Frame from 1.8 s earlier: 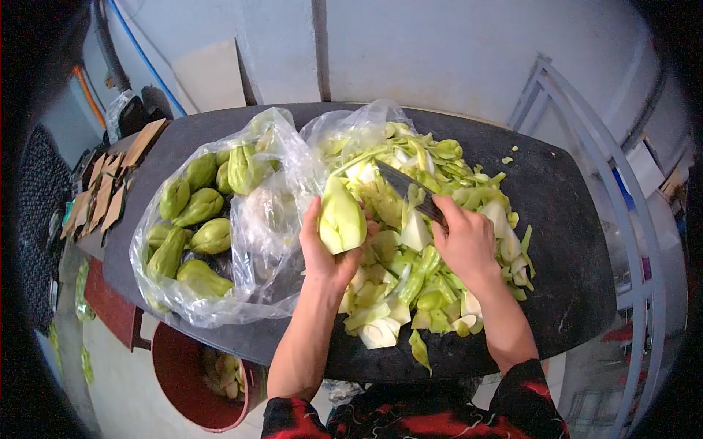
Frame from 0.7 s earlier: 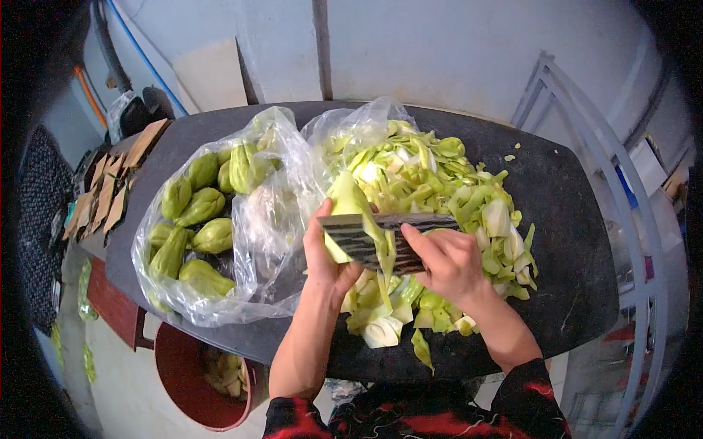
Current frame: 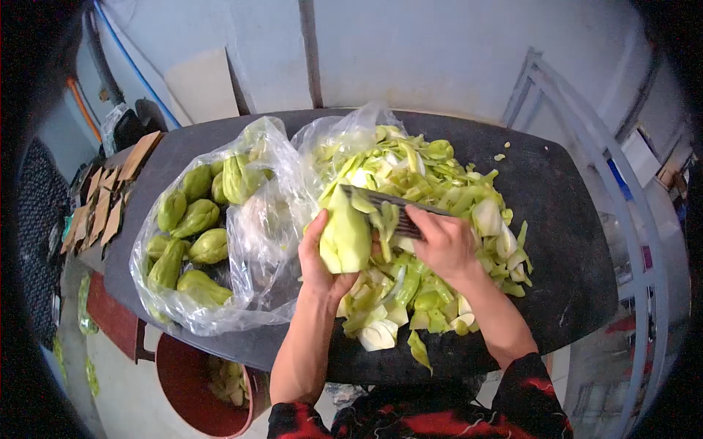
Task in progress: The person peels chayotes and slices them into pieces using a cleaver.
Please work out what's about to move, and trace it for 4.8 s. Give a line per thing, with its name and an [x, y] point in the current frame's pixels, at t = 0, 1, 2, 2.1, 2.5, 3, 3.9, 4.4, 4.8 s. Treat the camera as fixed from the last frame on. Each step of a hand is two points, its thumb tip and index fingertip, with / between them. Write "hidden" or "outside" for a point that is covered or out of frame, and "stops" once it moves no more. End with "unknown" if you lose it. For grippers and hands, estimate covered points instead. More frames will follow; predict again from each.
cleaver with wooden handle: [393, 213] [412, 196] [336, 241] [336, 236] [370, 242] [344, 248] [350, 251] stops
peeled chayote: [345, 233] [329, 223] [332, 224] [332, 225] [324, 224] [324, 237] [336, 243] [343, 247] [344, 247]
left hand: [315, 212]/[351, 198] [301, 209]/[333, 195] [289, 215]/[315, 206] [293, 215]/[315, 207] [288, 212]/[312, 205] [294, 210]/[310, 206] [294, 214]/[307, 213] [303, 217]/[312, 217] [306, 214]/[316, 215]
right hand: [415, 232]/[409, 206] [431, 220]/[434, 216] [353, 269]/[364, 267] [355, 268]/[363, 263] [376, 282]/[378, 267] [359, 271]/[366, 271] [361, 277]/[367, 274] [367, 275]/[373, 272] [364, 276]/[367, 269]

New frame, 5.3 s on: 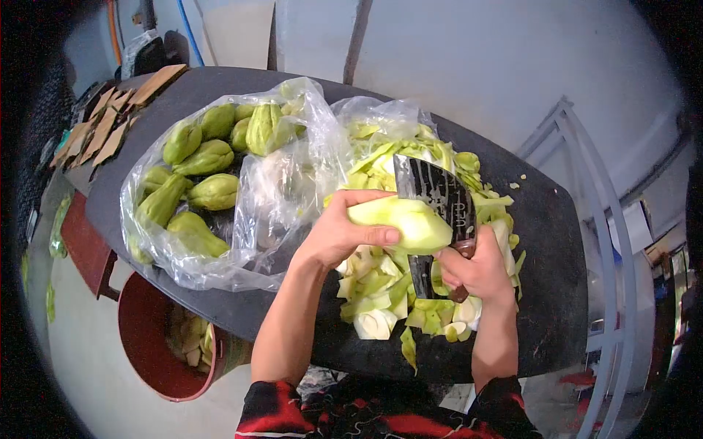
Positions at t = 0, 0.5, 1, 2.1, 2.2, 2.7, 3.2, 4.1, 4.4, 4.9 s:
cleaver with wooden handle: [442, 206] [444, 199] [438, 197] [410, 231] [410, 231] [405, 236] [411, 237] [397, 246] [396, 245] [379, 225]
peeled chayote: [404, 223] [413, 220] [411, 219] [414, 214] [411, 213] [407, 223] [401, 213] [387, 220] [393, 224] [312, 173]
left hand: [394, 226]/[398, 199] [415, 245]/[409, 198] [413, 242]/[407, 196] [416, 230]/[411, 202] [416, 227]/[413, 201] [380, 205]/[407, 204] [378, 201]/[402, 189] [387, 207]/[395, 190] [390, 204]/[403, 201] [272, 168]/[313, 150]
right hand: [436, 250]/[434, 246] [424, 252]/[428, 234] [416, 252]/[414, 236] [404, 255]/[408, 232] [404, 252]/[408, 250] [405, 262]/[407, 250] [398, 259]/[399, 240] [390, 267]/[391, 248] [388, 272]/[387, 248] [385, 215]/[391, 221]

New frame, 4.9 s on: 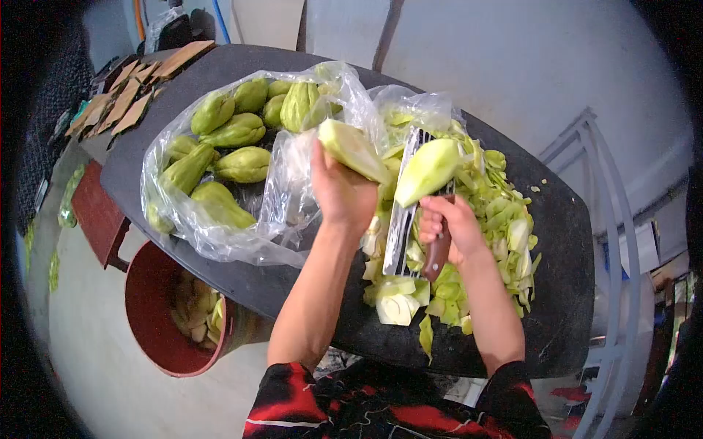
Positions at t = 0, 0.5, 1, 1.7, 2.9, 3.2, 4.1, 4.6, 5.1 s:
cleaver with wooden handle: [415, 209] [463, 167] [471, 220] [472, 233] [479, 241] [478, 242] [480, 239] [463, 226] [398, 244]
peeled chayote: [354, 151] [359, 152] [432, 155] [433, 188] [437, 195] [438, 197] [455, 225] [404, 178] [366, 172]
peeled chayote half: [427, 170] [391, 153] stops
left hand: [314, 142]/[356, 129] [319, 149]/[340, 137] [405, 153]/[429, 138] [411, 165]/[444, 166] [421, 166]/[447, 175] [422, 167]/[446, 175] [443, 191]/[472, 206] [372, 160]/[408, 145] [323, 174]/[360, 142]
right hand: [423, 200]/[427, 206] [466, 168]/[466, 186] [485, 229]/[480, 248] [484, 241]/[485, 260] [487, 252]/[486, 269] [487, 252]/[486, 268] [485, 248]/[485, 265] [466, 265]/[476, 259] [418, 282]/[424, 266]

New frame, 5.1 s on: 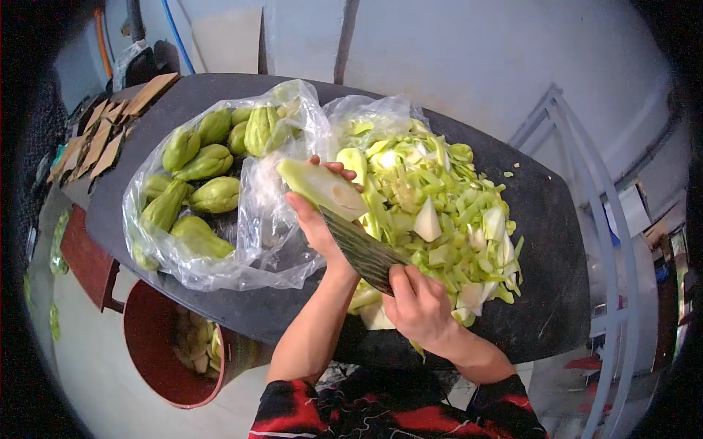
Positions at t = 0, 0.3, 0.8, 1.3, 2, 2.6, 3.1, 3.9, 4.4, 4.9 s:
cleaver with wooden handle: [365, 252] [363, 244] [353, 217] [367, 208] [425, 191] [525, 174] [549, 183] [574, 209] [547, 207] [537, 207]
peeled chayote: [323, 189] [324, 190] [341, 188] [354, 184] [377, 186] [162, 249] [205, 338] hidden hidden hidden
peeled chayote half: [351, 162] [351, 162] [351, 162] [351, 162] [351, 162] [351, 162] [351, 162] [354, 155] [355, 145] [409, 145]
left hand: [282, 197]/[315, 160] [288, 196]/[322, 160] [311, 187]/[337, 163] [333, 183]/[354, 162] [357, 171]/[380, 167] [137, 259]/[148, 236] [218, 342]/[220, 351] [368, 170]/[351, 151] [364, 146]/[359, 135] [408, 113]/[421, 130]
right hand: [391, 286]/[393, 271] [386, 281]/[391, 266] [377, 262]/[384, 256] [382, 248]/[390, 241] [434, 211]/[435, 208] [525, 193]/[523, 193] [550, 200]/[546, 198] [579, 226]/[581, 233] [553, 230]/[560, 231] [545, 228]/[553, 230]

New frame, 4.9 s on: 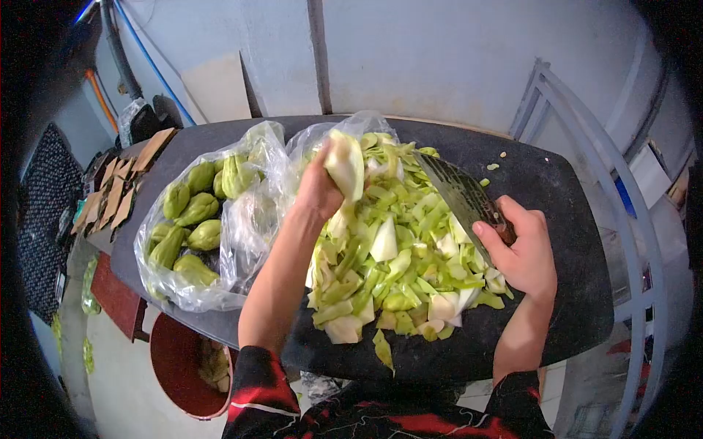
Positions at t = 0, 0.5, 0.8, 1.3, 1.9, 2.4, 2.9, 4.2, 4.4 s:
cleaver with wooden handle: [466, 202] [408, 218] [390, 225] [386, 227] [387, 221] [312, 251] [308, 257] [306, 243] [310, 230]
peeled chayote half: [344, 166] [316, 173] [328, 194] [335, 209] [351, 221] [290, 206] [273, 208] [303, 211] [311, 208]
left hand: [329, 137]/[352, 149] [295, 161]/[319, 149] [300, 181]/[332, 167] [308, 191]/[343, 178] [326, 194]/[368, 194] [253, 207]/[284, 178] [236, 212]/[269, 184] [266, 216]/[294, 188] [282, 211]/[306, 184]
right hand: [480, 225]/[495, 225] [420, 222]/[426, 236] [399, 228]/[406, 241] [392, 230]/[400, 242] [395, 224]/[403, 239] [347, 286]/[342, 272] [338, 284]/[334, 271] [339, 273]/[338, 259] [342, 270]/[342, 258]

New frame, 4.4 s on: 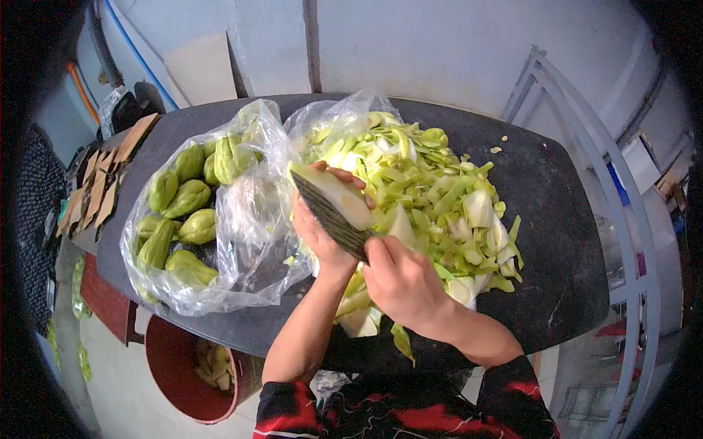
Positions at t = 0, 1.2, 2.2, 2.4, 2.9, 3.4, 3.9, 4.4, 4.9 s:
cleaver with wooden handle: [333, 219] [392, 204] [388, 212] [388, 211] [400, 202] [437, 171] [473, 158] [563, 149] [557, 160]
peeled chayote half: [334, 194] [320, 186] [343, 195] [343, 195] [331, 187] [358, 195] [390, 206] [151, 325] hidden
chayote core slice: hidden hidden hidden hidden [377, 189] [413, 164] [436, 206] [456, 248] [456, 248]
left hand: [302, 199]/[325, 166] [287, 172]/[319, 142] [307, 177]/[339, 148] [306, 179]/[344, 159] [304, 170]/[321, 158] [332, 174]/[363, 172] [373, 183]/[389, 186] [135, 327]/[137, 306] [214, 367]/[218, 366]
right hand: [371, 263]/[371, 250] [408, 208]/[415, 224] [395, 215]/[403, 226] [392, 215]/[403, 229] [407, 194]/[412, 207] [433, 182]/[439, 188] [471, 176]/[474, 174] [571, 162]/[571, 172] [564, 175]/[564, 180]

